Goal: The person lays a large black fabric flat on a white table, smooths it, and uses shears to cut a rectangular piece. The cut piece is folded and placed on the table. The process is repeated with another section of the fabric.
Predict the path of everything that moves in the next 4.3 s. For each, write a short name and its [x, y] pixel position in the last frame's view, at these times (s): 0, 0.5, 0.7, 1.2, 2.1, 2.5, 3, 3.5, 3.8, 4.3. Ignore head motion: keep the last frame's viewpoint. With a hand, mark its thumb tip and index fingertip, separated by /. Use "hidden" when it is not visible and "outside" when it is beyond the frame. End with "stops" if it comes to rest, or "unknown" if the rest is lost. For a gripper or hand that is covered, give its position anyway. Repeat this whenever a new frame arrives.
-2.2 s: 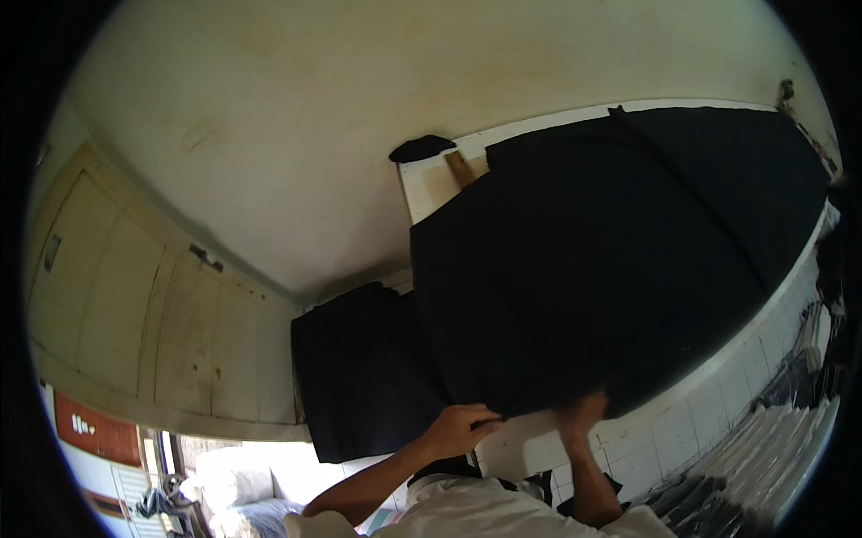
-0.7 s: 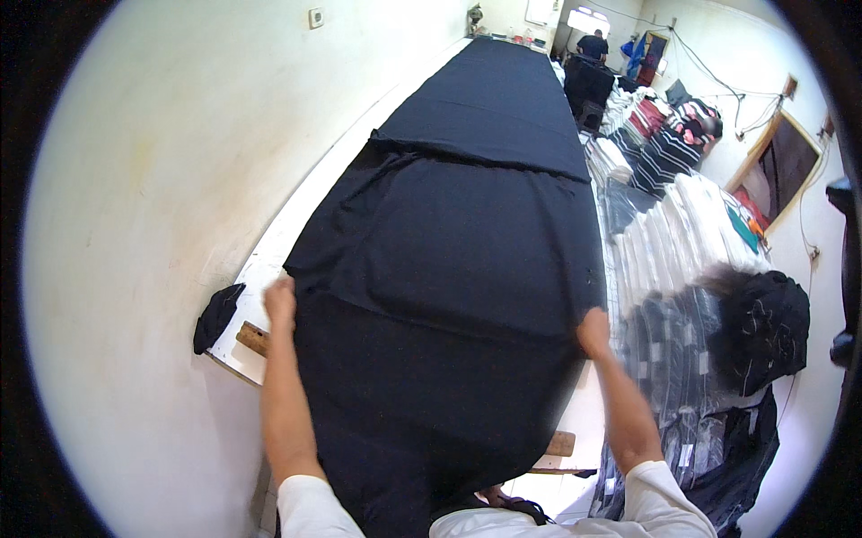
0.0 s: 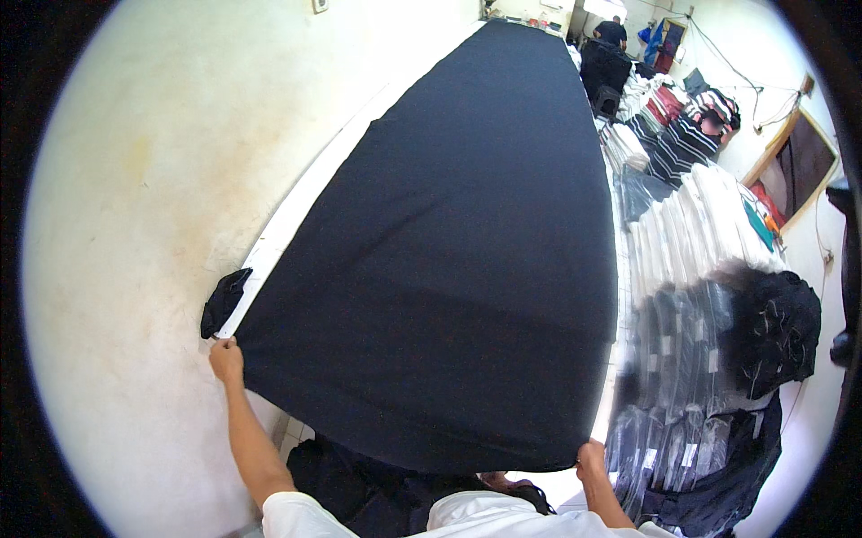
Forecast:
large black fabric sheet: [458, 262] [441, 265] [452, 265] [509, 279] [589, 267] [548, 248] [564, 232] [562, 210] [570, 193] [563, 171]
left hand: [230, 336]/[228, 341] [241, 355]/[240, 359] [258, 345]/[246, 344] [427, 354]/[398, 343] [571, 463]/[569, 453] [581, 440]/[570, 429] [578, 423]/[570, 414] [573, 412]/[561, 400] [579, 391]/[567, 368] [577, 398]/[559, 370]
right hand: [579, 448]/[572, 439] [589, 450]/[585, 449] [594, 446]/[591, 444] [589, 369]/[584, 358] [596, 257]/[595, 262] [589, 257]/[585, 263] [590, 214]/[587, 221] [588, 227]/[586, 233] [588, 235]/[584, 239] [583, 177]/[582, 183]

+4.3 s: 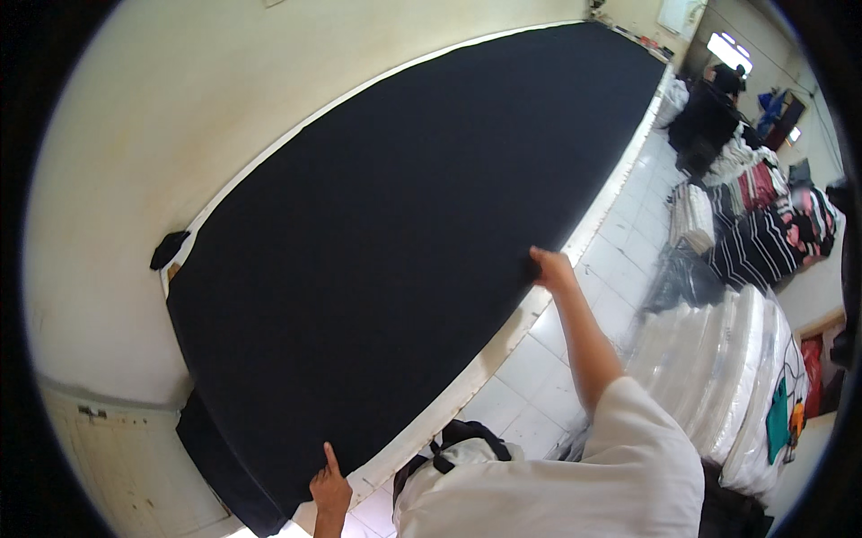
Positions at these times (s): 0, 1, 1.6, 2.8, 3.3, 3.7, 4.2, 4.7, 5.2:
large black fabric sheet: [397, 242] [375, 265] [330, 306] [320, 322] [320, 322] [320, 322] [320, 322] [320, 322] [297, 325]
tailor's shears: hidden hidden hidden [389, 339] [393, 407] [408, 499] [385, 489] [366, 477] [336, 456]
left hand: [338, 479]/[321, 445] [326, 490]/[308, 458] [309, 484]/[302, 474] [337, 413]/[318, 389] [355, 464]/[344, 447] [349, 464]/[344, 452] [359, 462]/[347, 448] [356, 466]/[344, 452] [322, 471]/[316, 464]
right hand: [533, 245]/[540, 251] [550, 209]/[569, 201] [385, 471]/[369, 471] [438, 380]/[430, 371] [431, 436]/[429, 422] [422, 534]/[434, 517] [389, 515]/[401, 508] [368, 507]/[388, 500] [341, 484]/[363, 483]

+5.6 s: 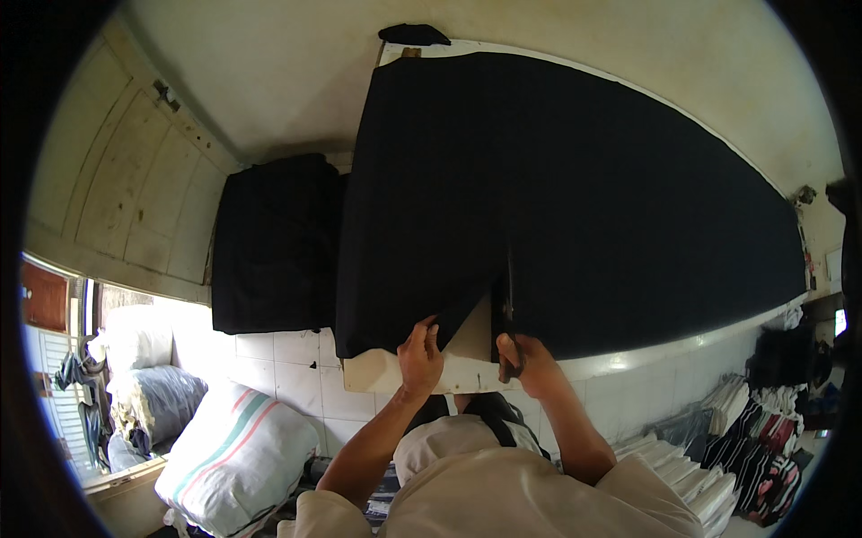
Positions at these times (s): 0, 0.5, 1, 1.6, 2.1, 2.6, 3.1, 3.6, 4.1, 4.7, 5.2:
large black fabric sheet: [566, 202] [567, 196] [566, 186] [593, 123] stops
tailor's shears: [510, 309] [510, 279] [506, 235] [506, 199] [502, 181] [500, 154] [497, 135] [493, 110] [490, 100] [486, 81] [486, 74]
left hand: [433, 325]/[432, 319] [400, 306]/[399, 302] [376, 289]/[374, 284] [354, 235]/[339, 238] [366, 238]/[339, 244] [366, 240]/[338, 248] [365, 240]/[338, 249] [364, 241]/[338, 251] stops
right hand: [501, 339]/[502, 361] [500, 295]/[503, 325] [500, 251]/[503, 283] [503, 210]/[504, 247] [498, 185]/[504, 222] [497, 159]/[504, 195] [489, 137]/[500, 168] [488, 112]/[497, 141] [484, 96]/[494, 122] [481, 78]/[490, 101] [480, 71]/[490, 93]

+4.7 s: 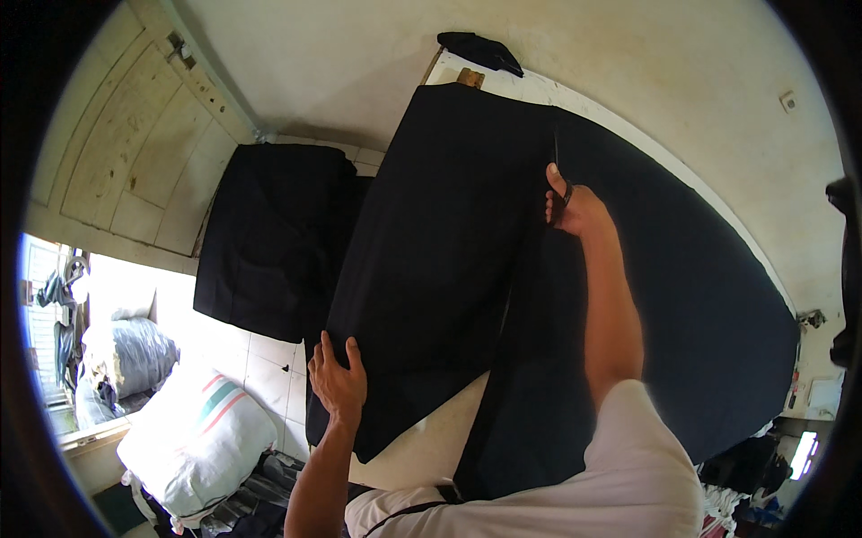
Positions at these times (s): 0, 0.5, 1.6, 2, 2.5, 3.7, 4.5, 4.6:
left hand: [351, 341]/[321, 335] [349, 343]/[323, 337] [348, 342]/[324, 336] [347, 341]/[324, 335] [341, 345]/[325, 334] [566, 171]/[554, 184] [444, 227]/[424, 192] [431, 235]/[411, 199]
right hand: [551, 163]/[550, 191] [553, 148]/[554, 176] [546, 152]/[547, 170] [551, 154]/[547, 172] [553, 177]/[543, 177] [538, 182]/[532, 183] [558, 146]/[546, 177] [558, 144]/[546, 176]

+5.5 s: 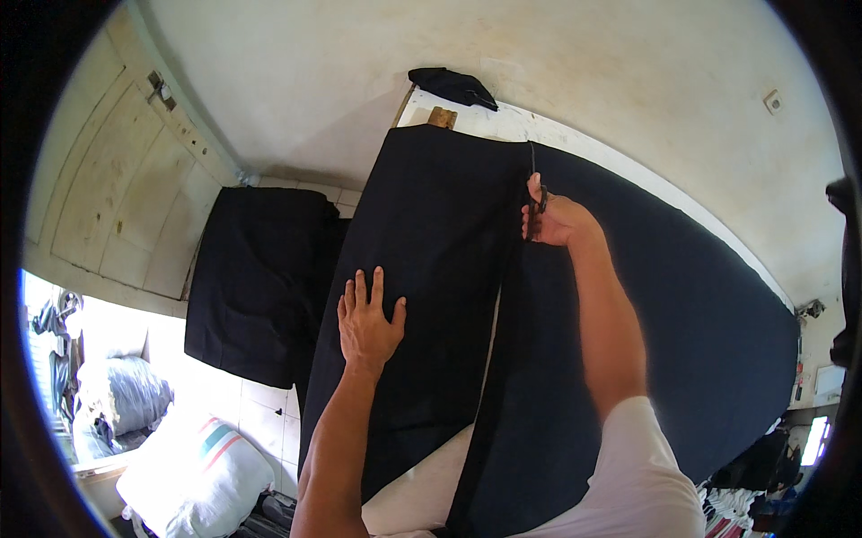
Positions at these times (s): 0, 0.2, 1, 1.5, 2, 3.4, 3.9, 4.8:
long length of black fabric: hidden hidden [421, 284] [420, 303] [404, 327] [378, 372] [365, 464] outside
tailor's shears: [536, 178] [534, 181] [534, 153] [569, 251] [595, 465] [595, 534] [595, 534] hidden
long wooden plank: [443, 118] [443, 118] [443, 118] [443, 118] [443, 118] [545, 433] outside outside
left hand: [400, 301]/[376, 268] [400, 301]/[376, 269] [401, 301]/[376, 270] [398, 299]/[376, 271] [394, 468]/[382, 448] [392, 485]/[393, 456] [457, 532]/[448, 523] [182, 391]/[210, 358]
right hand: [530, 173]/[529, 205] [531, 174]/[531, 201] [528, 163]/[535, 187] [531, 265]/[533, 277] [553, 483]/[557, 473] [495, 483]/[544, 464] [450, 526]/[490, 508] unknown

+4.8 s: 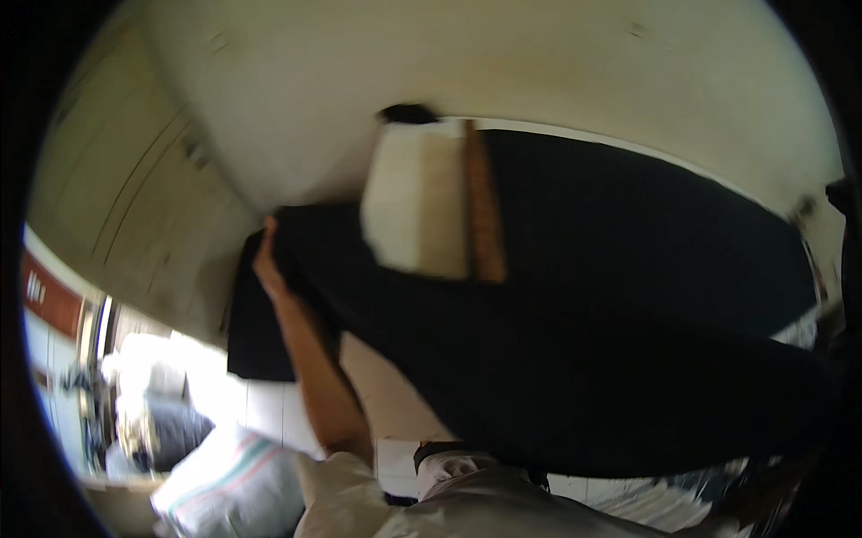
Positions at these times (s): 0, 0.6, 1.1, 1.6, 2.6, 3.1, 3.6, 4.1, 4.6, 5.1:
long length of black fabric: [539, 370] [698, 341] [811, 322] [825, 309] [834, 242] [817, 260] [798, 268] [806, 265] [794, 257] [789, 255]
right hand: [815, 364]/[828, 343] [814, 423]/[818, 416] [824, 405]/[825, 403] unknown

